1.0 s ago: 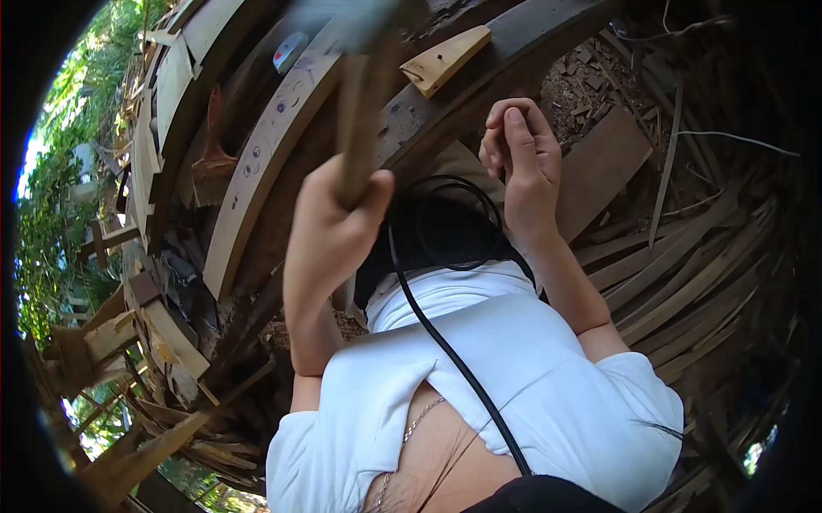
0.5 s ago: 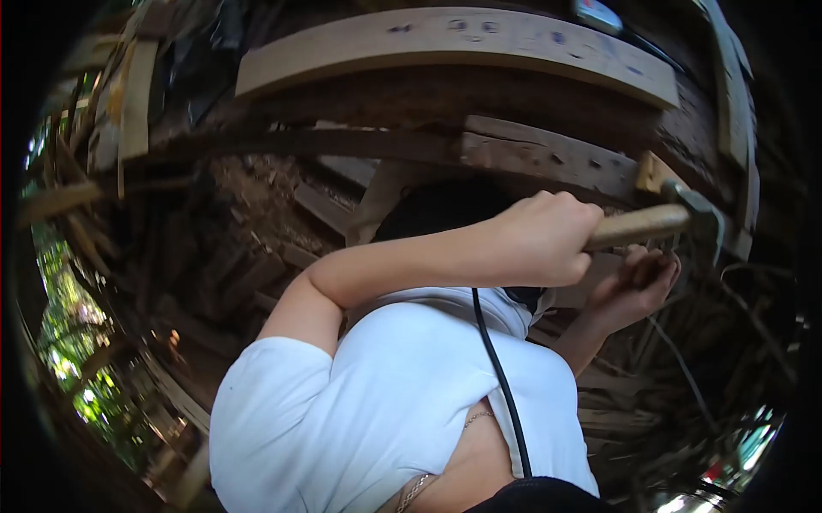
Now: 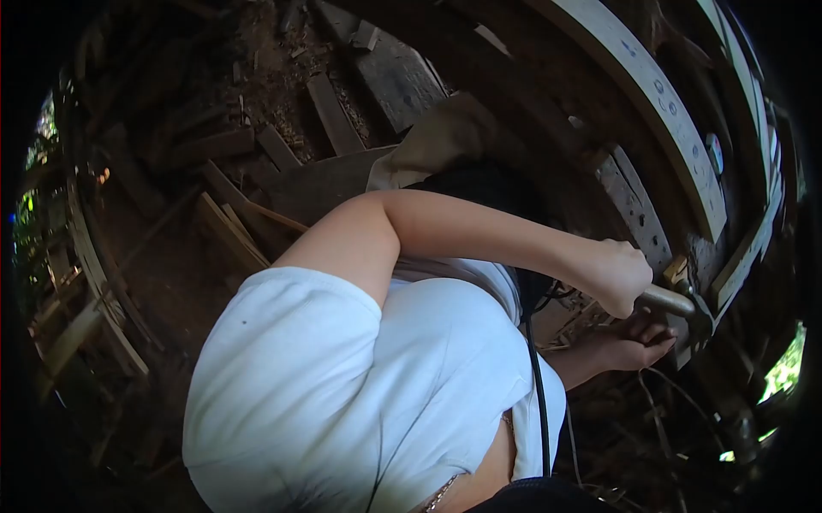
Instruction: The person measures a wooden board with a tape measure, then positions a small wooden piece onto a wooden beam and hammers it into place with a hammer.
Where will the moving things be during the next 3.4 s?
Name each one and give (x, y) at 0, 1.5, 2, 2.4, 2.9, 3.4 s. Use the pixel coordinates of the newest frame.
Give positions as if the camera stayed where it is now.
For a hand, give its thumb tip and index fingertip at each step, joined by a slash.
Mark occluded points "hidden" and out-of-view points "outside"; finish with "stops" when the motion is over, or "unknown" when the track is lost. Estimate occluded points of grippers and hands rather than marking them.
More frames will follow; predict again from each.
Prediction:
claw hammer with wooden handle: (670, 301) (667, 308) (689, 369) (689, 352) (694, 339) (685, 303)
left hand: (615, 301)/(615, 291) (612, 311)/(617, 304) (618, 352)/(631, 332) (617, 345)/(621, 329) (617, 333)/(633, 314) (615, 317)/(627, 295)
right hand: (670, 342)/(664, 330) (662, 313)/(651, 293) (691, 361)/(690, 345) (689, 337)/(679, 331) (694, 321)/(688, 311) (680, 284)/(675, 280)

